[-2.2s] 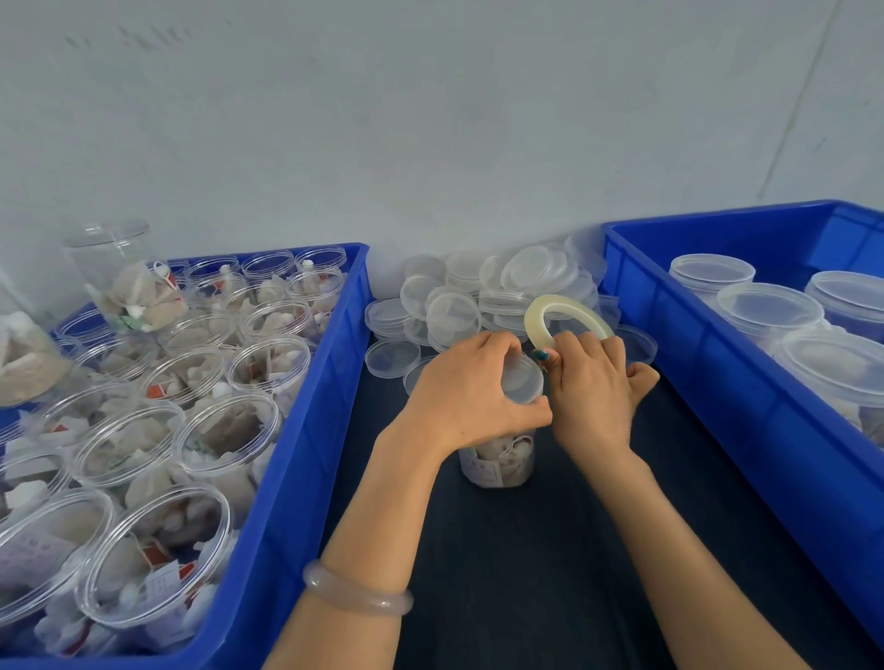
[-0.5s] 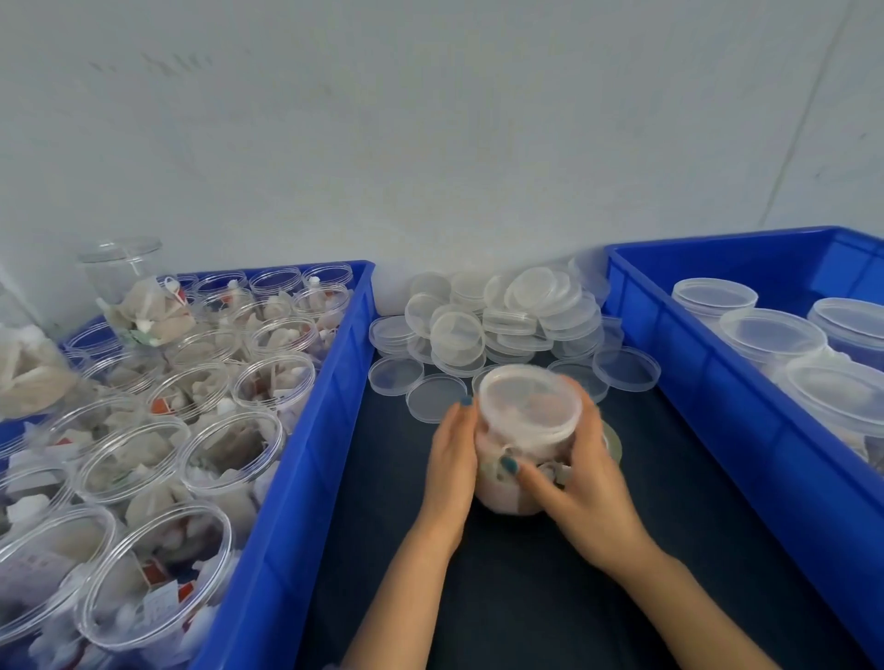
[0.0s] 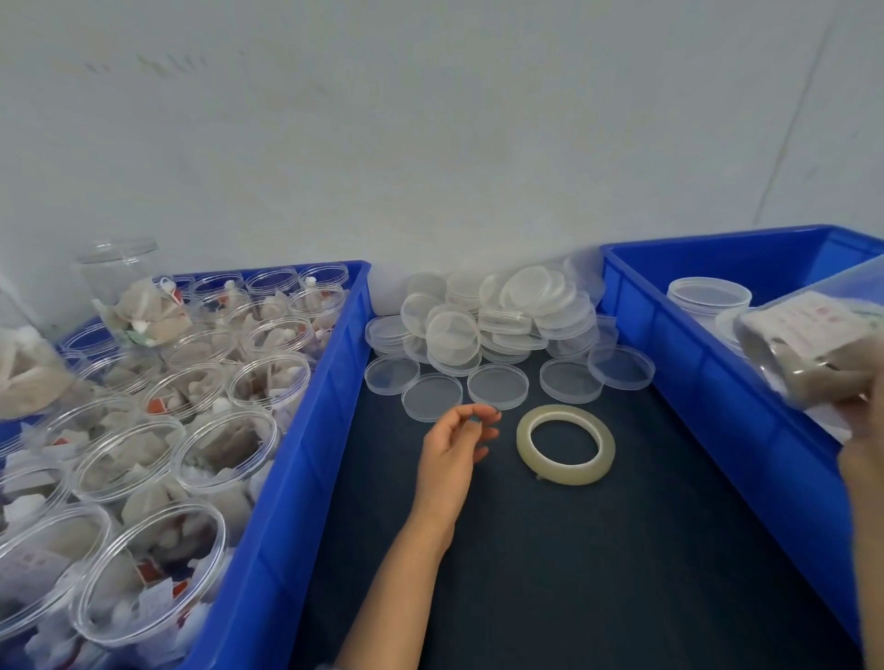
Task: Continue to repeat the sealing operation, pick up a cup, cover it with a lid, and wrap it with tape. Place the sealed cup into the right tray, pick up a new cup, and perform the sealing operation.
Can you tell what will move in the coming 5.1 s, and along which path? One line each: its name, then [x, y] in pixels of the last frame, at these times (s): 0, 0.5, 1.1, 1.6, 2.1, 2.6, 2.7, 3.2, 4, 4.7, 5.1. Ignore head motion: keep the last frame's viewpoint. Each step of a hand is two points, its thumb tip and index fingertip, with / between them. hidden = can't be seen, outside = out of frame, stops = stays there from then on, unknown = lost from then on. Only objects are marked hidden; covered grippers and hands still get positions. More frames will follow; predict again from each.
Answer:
lidded clear cup of sachets: hidden hidden [783, 280] [811, 279] [818, 310] [777, 360] [779, 362] [771, 366] stops
clear cup of sachets: [231, 477] [231, 477] [231, 477] [231, 477] [231, 477] [231, 477] [231, 477] [231, 477] [199, 421] [455, 442] [465, 443]

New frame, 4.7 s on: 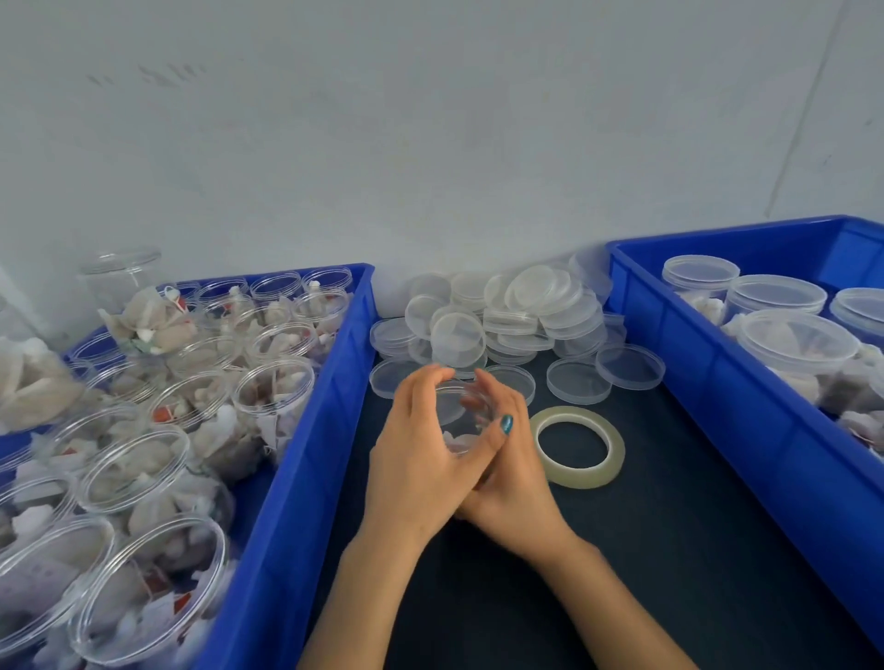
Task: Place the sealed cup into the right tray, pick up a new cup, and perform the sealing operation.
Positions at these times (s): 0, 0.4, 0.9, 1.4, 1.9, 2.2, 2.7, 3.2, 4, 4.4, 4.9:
clear cup of sachets: [460, 449] [469, 449] [474, 450] [470, 452] [478, 445] [471, 445] [474, 447] [483, 446] [500, 467] [504, 488] [496, 439]
translucent round lid: [630, 366] [627, 366] [617, 354] [473, 374] [473, 393] [462, 402] [468, 405] [475, 399] [481, 406] [478, 416] [490, 398]
left hand: [506, 424]/[460, 367] [500, 418]/[476, 370] [506, 417]/[483, 366] [528, 437]/[439, 322] [511, 420]/[474, 347] [497, 431]/[476, 356] [497, 420]/[470, 357] [509, 406]/[513, 368] [518, 421]/[536, 386] [516, 429]/[533, 399] [534, 410]/[523, 371]
right hand: [433, 479]/[471, 376] [623, 391]/[634, 350] [635, 383]/[638, 375] [507, 354]/[491, 333] [468, 435]/[474, 355] [453, 481]/[463, 393] [455, 480]/[468, 392] [454, 475]/[462, 395] [481, 469]/[457, 429] [479, 477]/[460, 447] [534, 470]/[553, 456]

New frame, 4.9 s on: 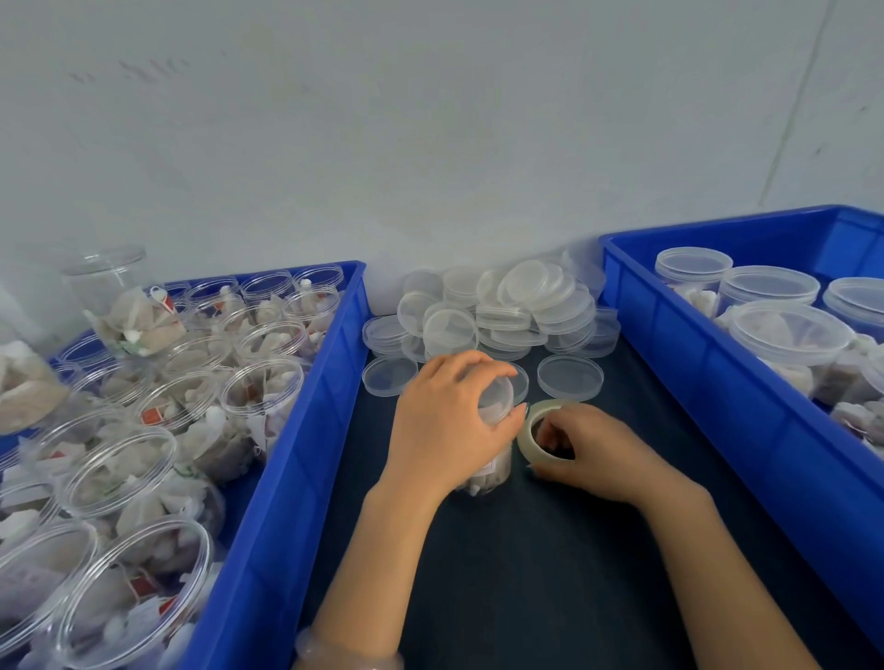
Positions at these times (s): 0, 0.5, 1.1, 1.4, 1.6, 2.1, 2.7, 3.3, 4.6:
roll of clear tape: [564, 437] [536, 376] [565, 355] [563, 352] [586, 355] [593, 361] [571, 362] [562, 367] [560, 370]
clear cup of sachets: [481, 435] [479, 427] [479, 427] [479, 427] [479, 427] [479, 427] [479, 427] [472, 417] [483, 431]
translucent round lid: [478, 394] [474, 387] [474, 387] [474, 387] [474, 387] [474, 387] [474, 387] [471, 377] [484, 390]
left hand: [524, 405]/[513, 367] [541, 398]/[534, 352] [534, 383]/[522, 383] [545, 377]/[529, 390] [527, 384]/[517, 401] [431, 442]/[413, 454] [427, 418]/[418, 414] [433, 381]/[446, 368] [533, 429]/[504, 305]
right hand: [527, 466]/[546, 451] [545, 383]/[521, 384] [548, 414]/[531, 369] [556, 383]/[548, 352] [557, 379]/[579, 385] [559, 388]/[605, 400] [536, 392]/[570, 397] [537, 384]/[559, 403] [532, 392]/[564, 412]

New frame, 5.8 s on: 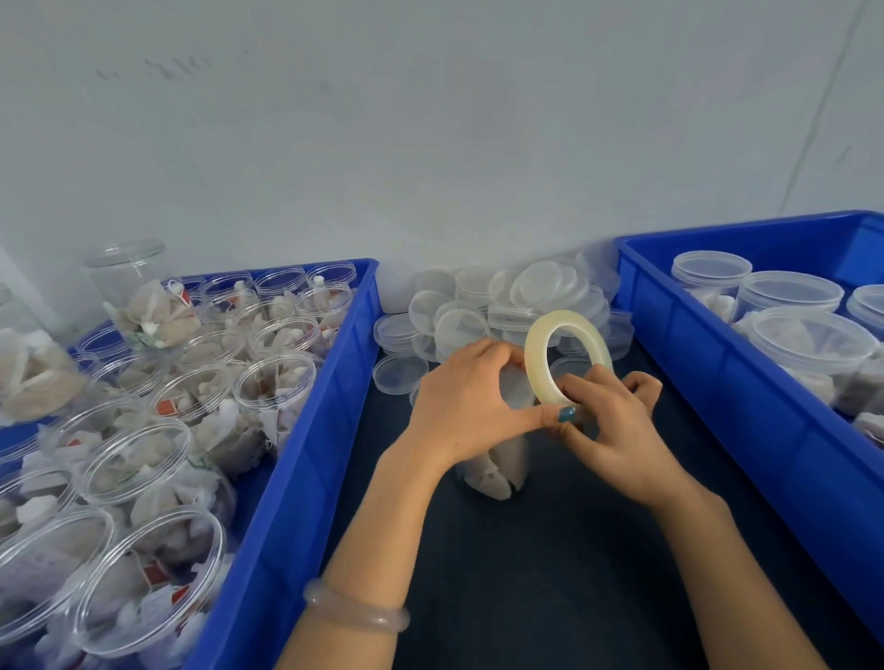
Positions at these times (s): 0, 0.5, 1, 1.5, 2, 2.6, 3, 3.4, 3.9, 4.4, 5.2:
roll of clear tape: [568, 363] [586, 361] [580, 359] [569, 367] [567, 370] [572, 361] [577, 354] [590, 318] [582, 410] [574, 420] [574, 420]
clear cup of sachets: [495, 439] [499, 441] [499, 440] [493, 436] [494, 439] [498, 441] [499, 439] [512, 457] [510, 446] [503, 436] outside
translucent round lid: [496, 388] [501, 390] [500, 390] [496, 392] [498, 392] [502, 392] [501, 388] [517, 401] [511, 387] [503, 399] outside
left hand: [573, 412]/[529, 363] [544, 423]/[524, 348] [548, 413]/[510, 350] [510, 437]/[517, 348] [570, 432]/[522, 365] [550, 405]/[545, 377] [549, 401]/[527, 359] [573, 430]/[545, 370] [562, 386]/[546, 387] [471, 384]/[506, 386] [482, 426]/[501, 422]
right hand: [550, 417]/[552, 418] [556, 388]/[580, 402] [571, 388]/[573, 403] [542, 395]/[564, 401] [555, 398]/[539, 392] [568, 382]/[557, 386] [564, 367]/[561, 380] [580, 328]/[578, 348] [562, 422]/[555, 437] [526, 429]/[537, 363] outside

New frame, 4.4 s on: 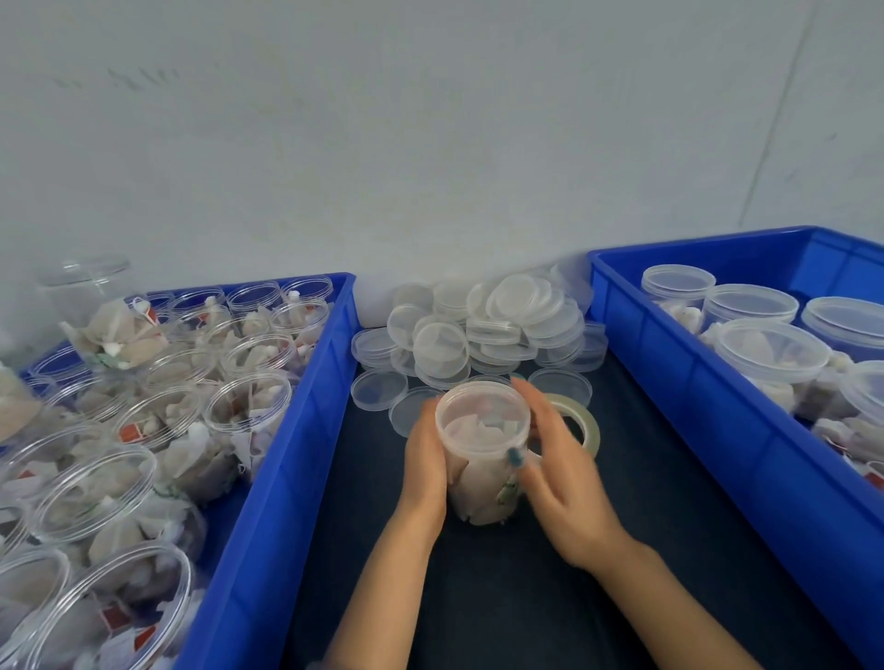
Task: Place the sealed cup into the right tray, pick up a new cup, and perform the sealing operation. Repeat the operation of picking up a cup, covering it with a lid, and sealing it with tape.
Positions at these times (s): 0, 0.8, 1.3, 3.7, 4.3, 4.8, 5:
clear cup of sachets: [483, 453] [848, 347] hidden [798, 407] stops
translucent round lid: [482, 416] outside hidden [804, 385] stops
clear cup of sachets: [253, 427] [253, 427] [253, 427] [461, 431] [463, 438] stops
translucent round lid: hidden hidden hidden [558, 390] [573, 388] [523, 360] [465, 390]
left hand: [450, 401]/[485, 401] [462, 441]/[481, 437] unknown
right hand: [505, 446]/[515, 378] [882, 281]/outside unknown

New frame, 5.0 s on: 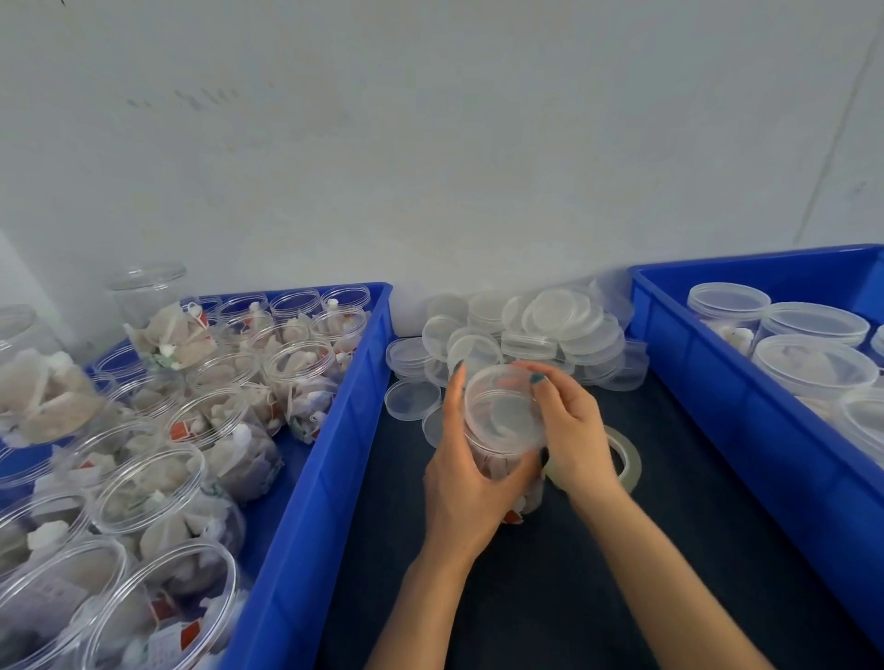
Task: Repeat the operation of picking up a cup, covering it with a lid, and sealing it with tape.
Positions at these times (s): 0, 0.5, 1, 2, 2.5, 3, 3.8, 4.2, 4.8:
roll of clear tape: [594, 460] [594, 460] [594, 460] [594, 460] [594, 460] [594, 460] [592, 455] [605, 430] [593, 389]
clear cup of sachets: [504, 459] [505, 458] [494, 457] [495, 432] [502, 423] [487, 458] [522, 456] [521, 441] [514, 436]
translucent round lid: [507, 407] [507, 418] [493, 419] [468, 405] [479, 392] [459, 417] [521, 419] [520, 407] [512, 399]
left hand: [548, 452]/[462, 364] [557, 449]/[480, 386] [533, 438]/[478, 396] [492, 412]/[466, 382] [458, 401]/[452, 380] [480, 412]/[446, 377] [569, 444]/[515, 385] [562, 426]/[502, 373] [569, 429]/[573, 401]
right hand: [536, 385]/[510, 364] [527, 442]/[496, 391] [488, 500]/[490, 418] [477, 476]/[497, 393] [476, 461]/[516, 380] [469, 492]/[481, 405] [552, 486]/[565, 469] [577, 435]/[594, 460] [592, 420]/[565, 397]

